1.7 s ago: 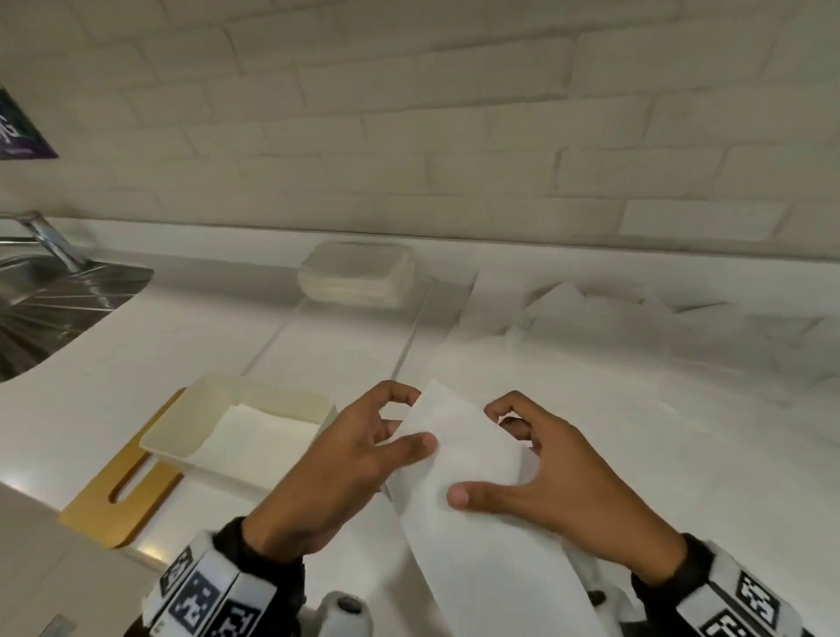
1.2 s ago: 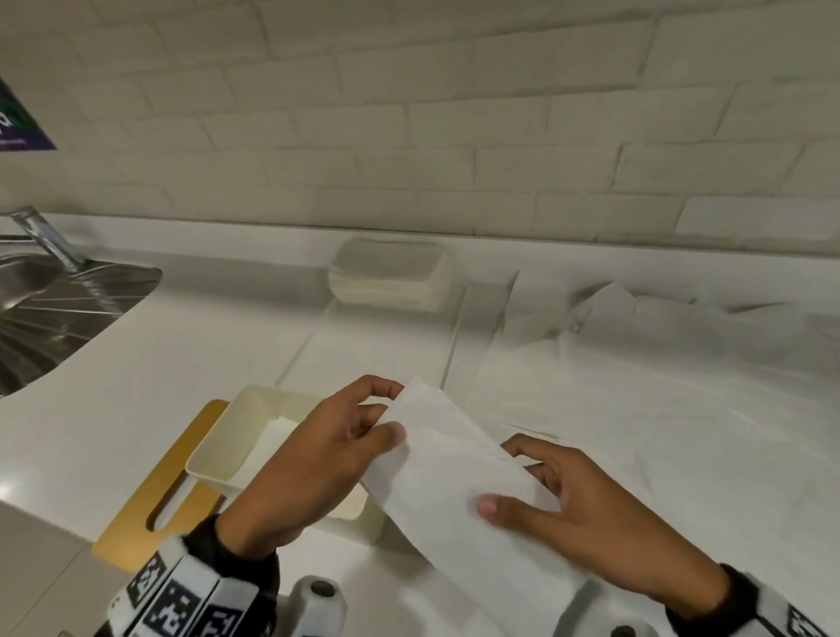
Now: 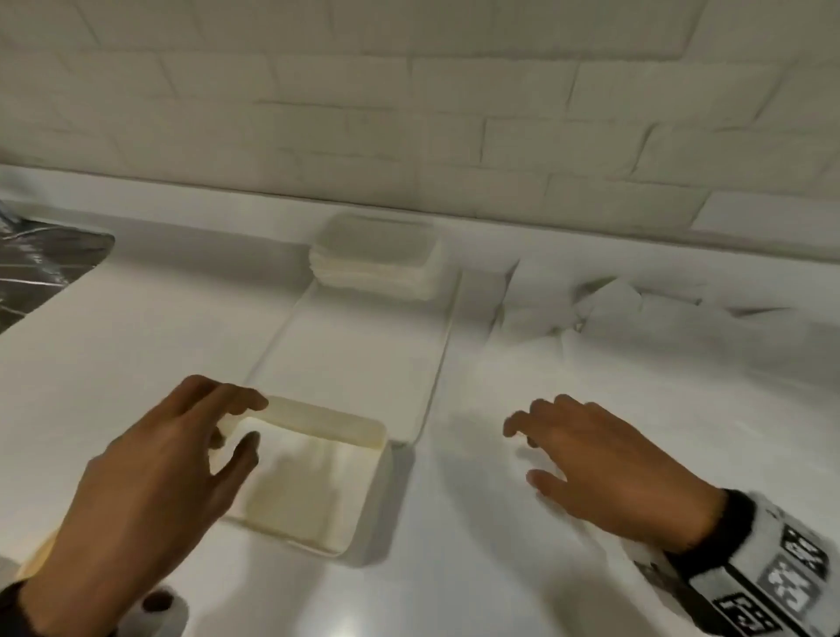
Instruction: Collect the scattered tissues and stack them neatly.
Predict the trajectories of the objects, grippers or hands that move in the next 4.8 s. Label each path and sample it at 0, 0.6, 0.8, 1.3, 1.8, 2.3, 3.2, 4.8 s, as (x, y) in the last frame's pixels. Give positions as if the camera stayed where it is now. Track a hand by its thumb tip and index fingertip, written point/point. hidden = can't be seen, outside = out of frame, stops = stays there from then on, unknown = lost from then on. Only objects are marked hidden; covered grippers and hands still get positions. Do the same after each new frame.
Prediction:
white folded tissue: hidden (725, 586) outside outside outside outside (721, 521) hidden
white folded tissue: hidden (746, 529) (762, 563) outside outside (755, 536) (615, 476) hidden
left hand: (256, 451)/(269, 412) (616, 556)/(618, 538) (633, 503)/(653, 526) (777, 424)/(763, 426) (727, 472)/(749, 447) (729, 442)/(740, 428) (622, 488)/(629, 466) (688, 525)/(670, 474)
right hand: (519, 462)/(493, 421) (786, 615)/(709, 536) (773, 571)/(728, 554) outside outside/(811, 487) (758, 507)/(729, 458) (650, 525)/(632, 498) outside

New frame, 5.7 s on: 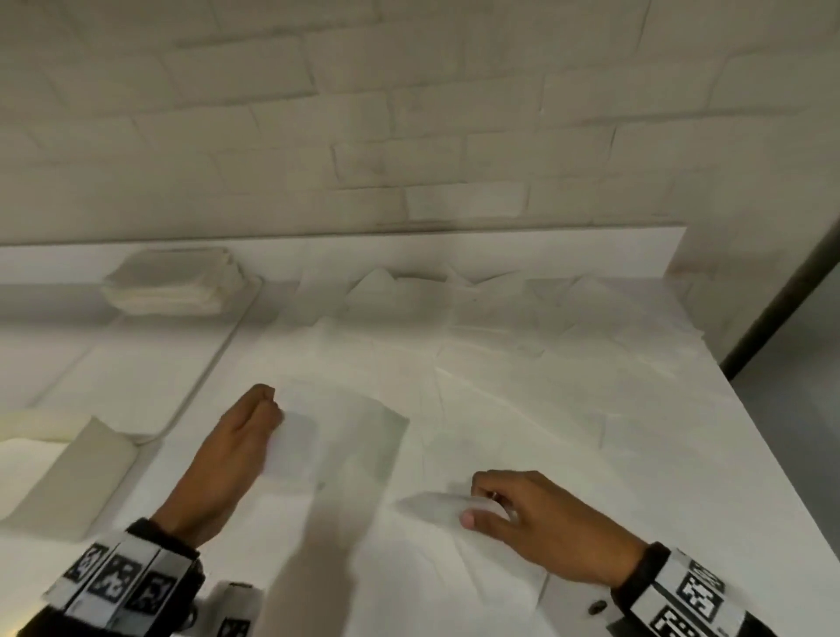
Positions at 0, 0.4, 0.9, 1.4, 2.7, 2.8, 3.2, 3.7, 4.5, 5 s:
white folded tissue: (335, 440) (353, 432) (335, 455) (387, 494) outside outside (8, 476) stops
white folded tissue: hidden hidden hidden hidden hidden hidden hidden hidden (350, 413) (407, 452)
left hand: (279, 404)/(271, 429) (334, 390)/(384, 403) (291, 418)/(296, 425) (307, 431)/(326, 415) outside outside outside (97, 421)/(141, 389) (315, 402)/(333, 393) (373, 416)/(385, 415)
right hand: (457, 511)/(492, 522) (345, 472)/(363, 457) (497, 499)/(478, 461) (401, 473)/(408, 457) outside outside (2, 459)/(19, 436) (385, 479)/(385, 435) (441, 506)/(454, 476) (423, 431)/(417, 401)

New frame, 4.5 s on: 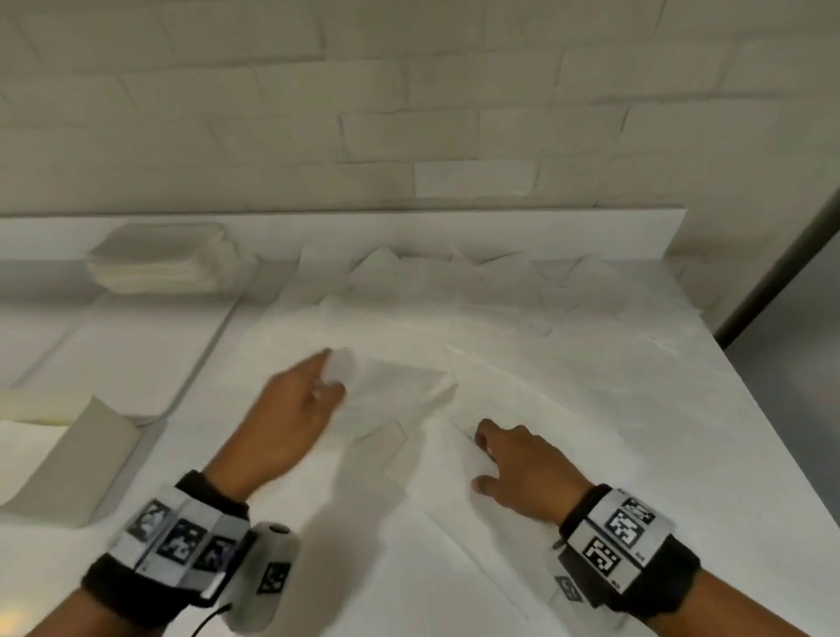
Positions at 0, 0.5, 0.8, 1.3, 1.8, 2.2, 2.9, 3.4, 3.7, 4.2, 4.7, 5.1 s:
white folded tissue: (381, 387) (444, 425) (437, 390) (373, 363) (343, 384) (307, 374) (266, 432) outside outside outside stops
left hand: (344, 377)/(360, 368) (405, 390)/(419, 387) (384, 344)/(413, 351) (353, 301)/(384, 316) (327, 371)/(341, 340) (297, 397)/(290, 372) (248, 440)/(261, 433) outside outside outside (454, 341)/(467, 330) (575, 353)/(573, 342)
right hand: (465, 478)/(476, 450) (458, 403)/(450, 374) (455, 370)/(449, 377) (387, 344)/(384, 346) (366, 383)/(376, 347) (336, 397)/(320, 361) (259, 465)/(268, 427) outside outside (33, 417)/(18, 381) (642, 359)/(629, 332) (649, 307)/(639, 290)

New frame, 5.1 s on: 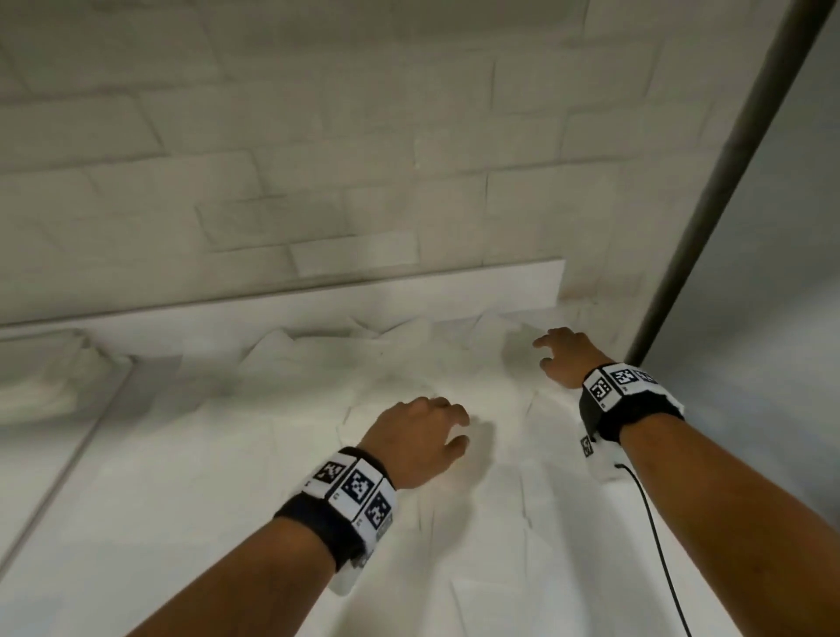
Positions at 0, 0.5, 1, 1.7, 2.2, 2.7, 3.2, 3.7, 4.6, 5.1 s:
white folded tissue: hidden (526, 347) (466, 312) (380, 397) (374, 433) (416, 399) (209, 563) (18, 628) outside outside
left hand: (466, 435)/(468, 418) (474, 410)/(439, 395) (451, 323)/(447, 321) (364, 357)/(401, 370) (352, 396)/(363, 401) (423, 359)/(448, 377) (182, 567)/(208, 557) outside outside outside
right hand: (543, 363)/(534, 344) (533, 353)/(543, 341) (471, 312)/(489, 278) (356, 413)/(357, 399) (514, 360)/(534, 345) (400, 436)/(398, 416) (202, 544)/(176, 529) outside outside outside

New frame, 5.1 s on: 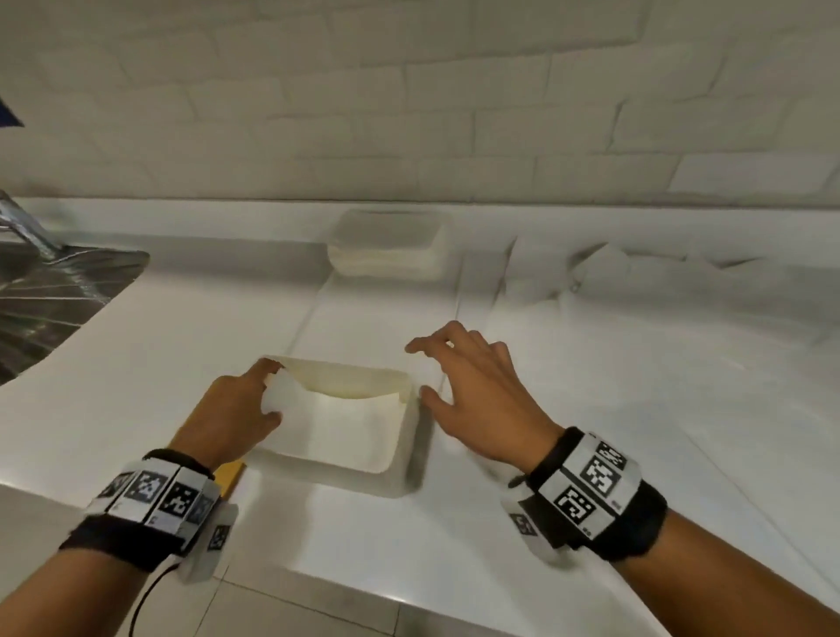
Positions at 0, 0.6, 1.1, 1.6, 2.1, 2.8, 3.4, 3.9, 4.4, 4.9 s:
white folded tissue: hidden hidden outside (837, 392) (505, 441) (342, 427) (327, 426) (315, 436) hidden hidden
left hand: (280, 413)/(280, 369) (628, 408)/(649, 392) outside (767, 409)/(754, 390) (482, 381)/(472, 357) (301, 419)/(293, 366) (262, 408)/(276, 354) (295, 469)/(276, 426) (715, 397)/(701, 378) outside
right hand: (418, 384)/(403, 344) (811, 514)/(781, 473) outside outside (491, 359)/(475, 356) (372, 419)/(368, 388) (380, 394)/(366, 393) (529, 346)/(522, 324) outside outside

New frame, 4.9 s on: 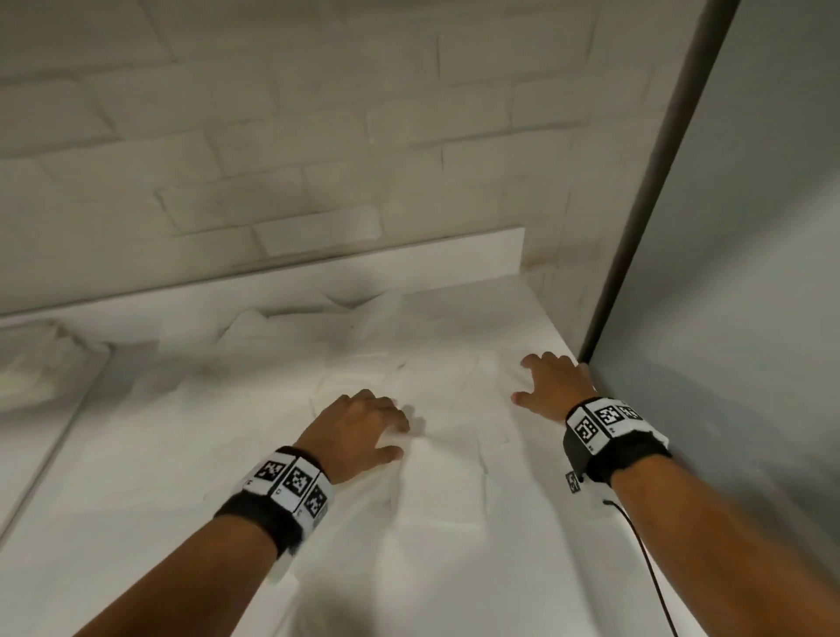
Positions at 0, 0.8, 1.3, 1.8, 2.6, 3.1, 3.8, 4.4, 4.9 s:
white folded tissue: (440, 479) (330, 424) (207, 504) outside outside stops
white folded tissue: hidden hidden hidden hidden hidden hidden (325, 586) (186, 447) outside
white folded tissue: hidden hidden hidden hidden hidden hidden (359, 460) (313, 355) (0, 541)
left hand: (403, 446)/(411, 422) (286, 418)/(304, 411) (145, 489)/(173, 461) outside outside outside (305, 599)/(312, 591) (137, 442)/(147, 457) outside
right hand: (513, 392)/(524, 361) (343, 418)/(340, 384) (200, 502)/(209, 440) outside outside (257, 508)/(267, 472) (353, 470)/(337, 469) (312, 354)/(296, 334) outside/(22, 466)

